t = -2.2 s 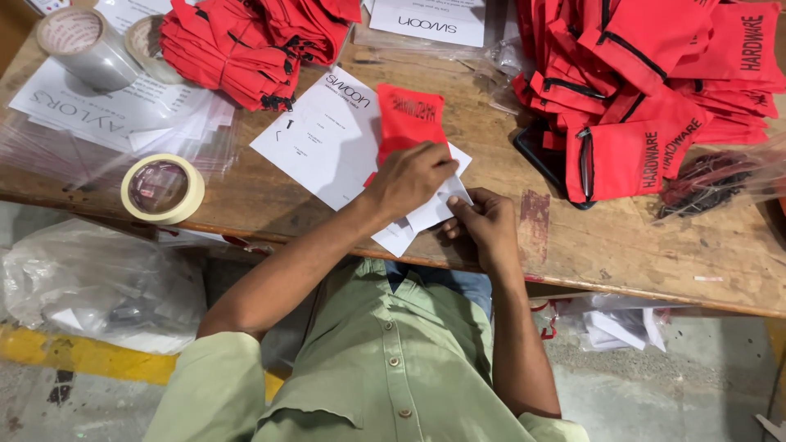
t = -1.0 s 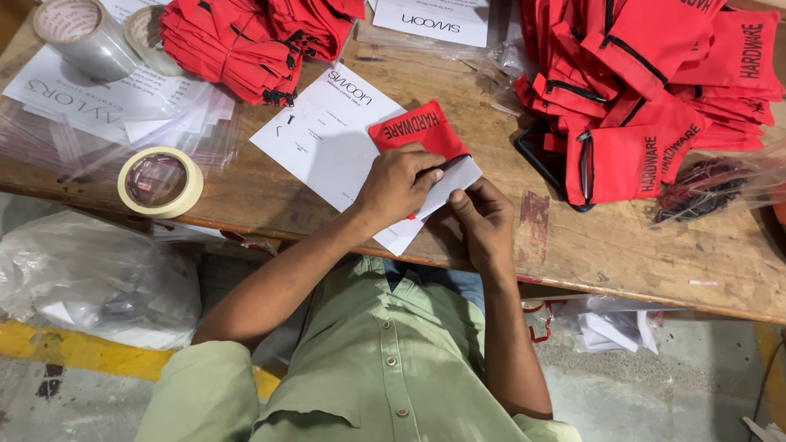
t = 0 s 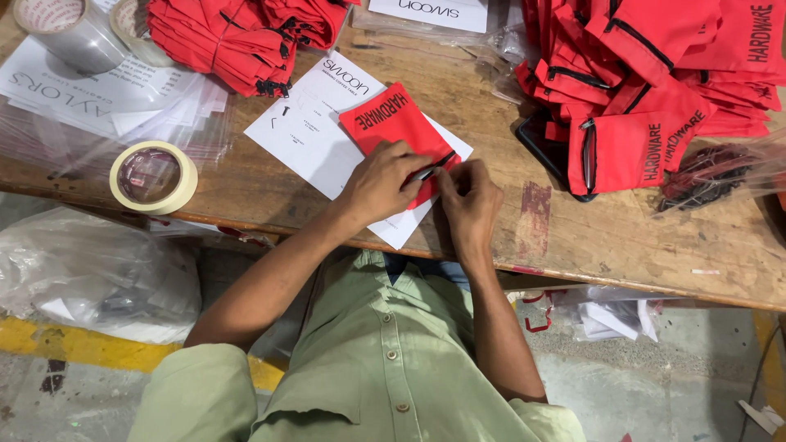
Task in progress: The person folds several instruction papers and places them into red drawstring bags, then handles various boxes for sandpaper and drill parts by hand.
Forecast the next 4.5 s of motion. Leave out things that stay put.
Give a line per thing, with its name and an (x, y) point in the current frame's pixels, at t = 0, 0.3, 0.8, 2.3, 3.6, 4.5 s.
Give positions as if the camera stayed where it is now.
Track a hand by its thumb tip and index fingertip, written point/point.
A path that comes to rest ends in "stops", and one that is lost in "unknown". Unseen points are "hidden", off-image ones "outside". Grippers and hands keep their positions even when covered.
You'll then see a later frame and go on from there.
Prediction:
red HARDWARE zip pouch: (395, 138) (397, 140) (423, 121) (620, 52) stops
Swoon instruction sheet with diagrams: (322, 133) (322, 133) (322, 133) (348, 142) (314, 139) (321, 119)
left hand: (418, 178)/(430, 157) (416, 187)/(420, 172) (430, 193)/(400, 199) (399, 240)/(402, 208) (372, 185)/(357, 133) (373, 184)/(362, 143)
right hand: (439, 171)/(455, 177) (456, 162)/(464, 157) (473, 160)/(466, 141) (458, 160)/(470, 147) (527, 184)/(531, 144) (463, 33)/(454, 27)

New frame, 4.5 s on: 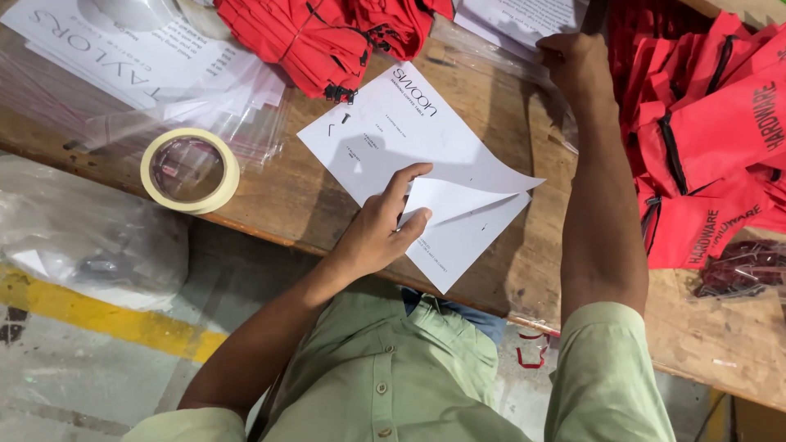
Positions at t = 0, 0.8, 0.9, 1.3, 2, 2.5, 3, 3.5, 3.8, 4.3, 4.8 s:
Swoon instruction sheet with diagrams: (411, 160) (407, 160) (411, 156) (398, 113) (467, 214) (510, 228) (459, 232) (467, 244) (462, 248) (463, 252) (461, 223)
Swoon sheet with printed text: (522, 22) (541, 7) (543, 46) (519, 206) hidden hidden hidden hidden hidden hidden hidden
left hand: (426, 215)/(423, 165) (421, 209)/(413, 156) (407, 197)/(391, 147) (354, 174)/(346, 145) (489, 292)/(526, 286) (453, 148)/(422, 18) (427, 127)/(439, 113) (425, 118)/(440, 118) (425, 117)/(439, 121) (432, 114)/(444, 123) (404, 99)/(415, 91)
right hand: (547, 53)/(539, 44) (591, 37)/(589, 30) (571, 96)/(570, 99) (583, 285)/(576, 273) (568, 263)/(571, 233) (595, 262)/(683, 223) (548, 236)/(571, 206) (567, 244)/(570, 251) (570, 247)/(565, 255) (569, 249)/(565, 250) (547, 284)/(584, 245)

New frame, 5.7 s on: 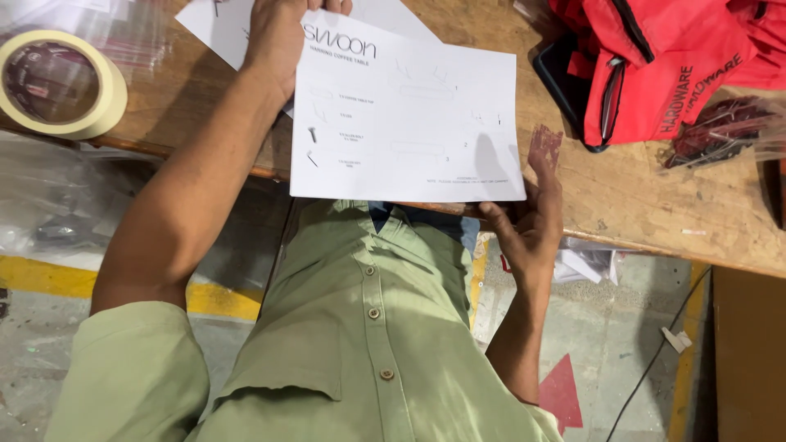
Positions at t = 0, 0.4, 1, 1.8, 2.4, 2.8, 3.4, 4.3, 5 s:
Swoon instruction sheet with diagrams: (405, 113) (415, 125) (440, 97) (385, 94) (389, 86) (386, 86) (389, 101) (396, 100) (388, 118)
left hand: outside/(325, 17) outside (332, 27)/outside (330, 6)/outside outside (348, 20)/outside (342, 48)/outside (341, 53)/outside (354, 21)/outside
right hand: (483, 204)/(533, 154) (501, 181)/(542, 149) (523, 142)/(539, 116) (396, 175)/(370, 130) (394, 176)/(364, 133) (379, 185)/(363, 131) (379, 72)/(400, 28) (424, 192)/(436, 144) (432, 121)/(428, 126)

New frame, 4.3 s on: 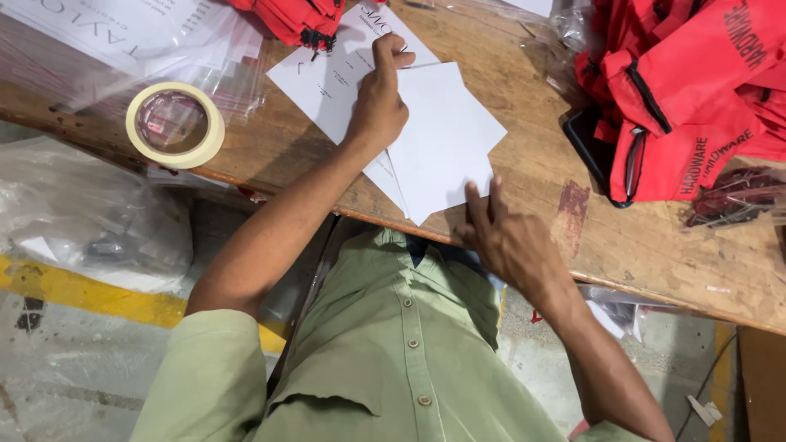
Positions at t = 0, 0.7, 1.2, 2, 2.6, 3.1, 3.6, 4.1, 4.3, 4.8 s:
Swoon instruction sheet with diagrams: (440, 141) (433, 157) (487, 87) (438, 109) (439, 104) (450, 107) (456, 102) (454, 102) stops
left hand: (392, 97)/(401, 44) (412, 73)/(403, 28) (435, 165)/(450, 165) (422, 143)/(413, 122) (429, 144)/(418, 129) (419, 139)/(489, 108) (419, 135)/(485, 120) (426, 131)/(477, 132) (441, 127)/(482, 128) (434, 80)/(450, 46)
right hand: (460, 226)/(474, 183) (474, 163)/(467, 167) (491, 130)/(495, 130) (466, 158)/(441, 134) (464, 157)/(442, 131) (509, 146)/(527, 100) (492, 170)/(493, 142) (490, 165)/(489, 129) (484, 163)/(493, 139) (478, 163)/(489, 147)

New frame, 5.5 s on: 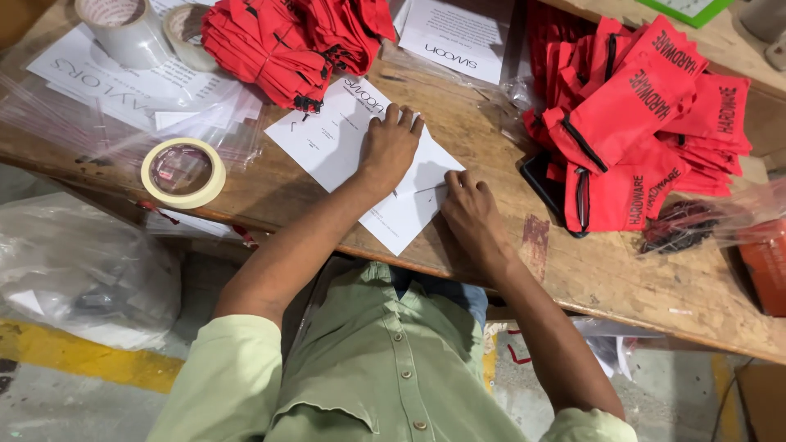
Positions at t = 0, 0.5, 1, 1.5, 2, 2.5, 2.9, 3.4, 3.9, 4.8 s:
Swoon instruction sheet with diagrams: (415, 157) (414, 159) (407, 165) (430, 153) (432, 133) (402, 59) (481, 172) (505, 157) (495, 133) (486, 136)
red HARDWARE zip pouch: hidden hidden hidden hidden outside (424, 163) (412, 128) (426, 147) (425, 143) (415, 126)
left hand: (404, 139)/(415, 115) (406, 137)/(416, 116) (403, 135)/(430, 116) (418, 140)/(415, 141) (416, 139)/(414, 131) (358, 83)/(357, 73) (441, 146)/(446, 136) (459, 181)/(456, 176) (467, 172)/(464, 157) (459, 170)/(466, 152)
right hand: (451, 211)/(457, 208) (434, 167)/(455, 157) (432, 166)/(445, 168) (404, 49)/(404, 15) (511, 0)/outside (459, 188)/(456, 168) (510, 158)/(530, 121) (512, 172)/(511, 155) (490, 165)/(489, 145) (463, 171)/(456, 168)

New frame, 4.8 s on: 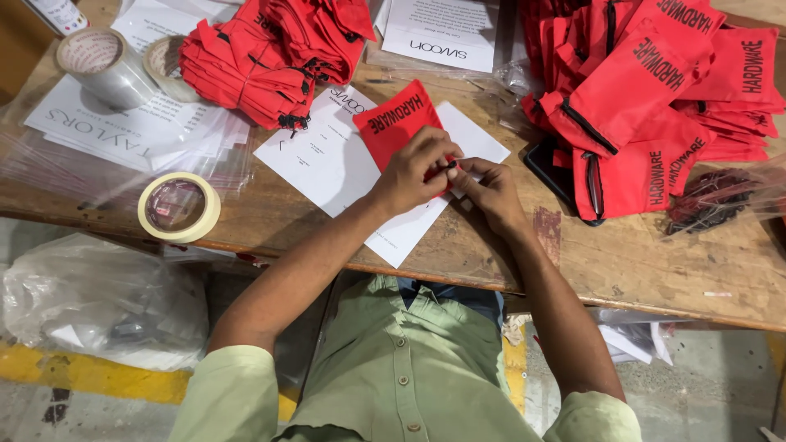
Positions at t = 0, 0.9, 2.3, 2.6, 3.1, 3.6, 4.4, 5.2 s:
Swoon instruction sheet with diagrams: (472, 141) (472, 141) (481, 130) (488, 194) (479, 210) (470, 216) (458, 227) (457, 224)
red HARDWARE zip pouch: (402, 133) (396, 167) (405, 176) (398, 171) (387, 167) (381, 172) (407, 144) (404, 157)
left hand: (452, 171)/(455, 153) (420, 205)/(412, 198) (441, 210)/(428, 186) (429, 188)/(423, 189) (427, 184)/(418, 187) (426, 185)/(421, 186) (437, 185)/(433, 179) (416, 203)/(414, 199)
right hand: (457, 171)/(450, 168) (453, 166)/(449, 165) (470, 167)/(468, 167) (493, 222)/(499, 201) (470, 238)/(465, 220) (469, 227)/(473, 207) (455, 227)/(465, 202) (468, 228)/(480, 202)

